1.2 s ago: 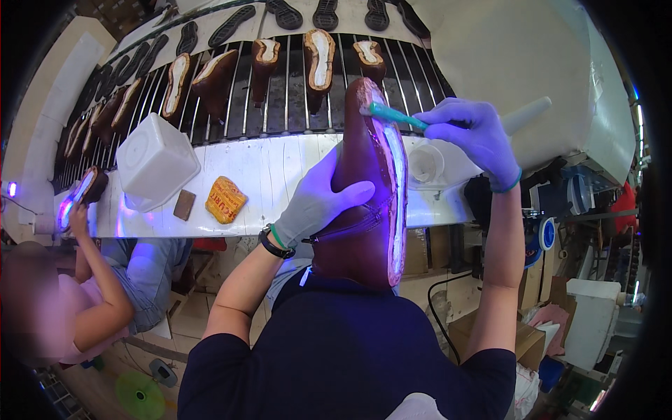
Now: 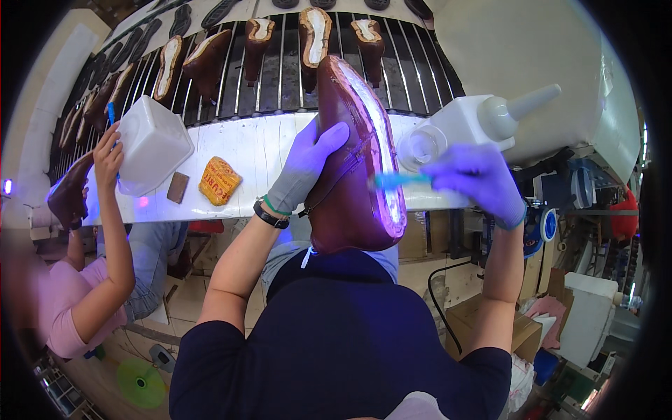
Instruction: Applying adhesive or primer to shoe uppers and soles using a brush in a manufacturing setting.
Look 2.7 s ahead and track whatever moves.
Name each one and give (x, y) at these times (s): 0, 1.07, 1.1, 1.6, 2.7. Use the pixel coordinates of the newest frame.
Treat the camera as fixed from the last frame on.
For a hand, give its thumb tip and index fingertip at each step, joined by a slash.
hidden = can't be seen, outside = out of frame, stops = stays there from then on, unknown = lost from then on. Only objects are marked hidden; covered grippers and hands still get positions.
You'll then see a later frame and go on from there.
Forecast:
brown leather ankle boot upper: (355, 168) (350, 217) (348, 216) (350, 213) (362, 193)
teal toothbrush: (410, 180) (405, 181) (405, 180) (413, 188) (399, 127)
left hand: (342, 127)/(348, 117) (409, 218)/(410, 206) (407, 226)/(411, 212) (395, 227)/(403, 230) (408, 193)/(404, 175)
right hand: (436, 193)/(427, 179) (426, 182)/(414, 166) (425, 181)/(412, 164) (434, 191)/(421, 173) (437, 144)/(430, 126)

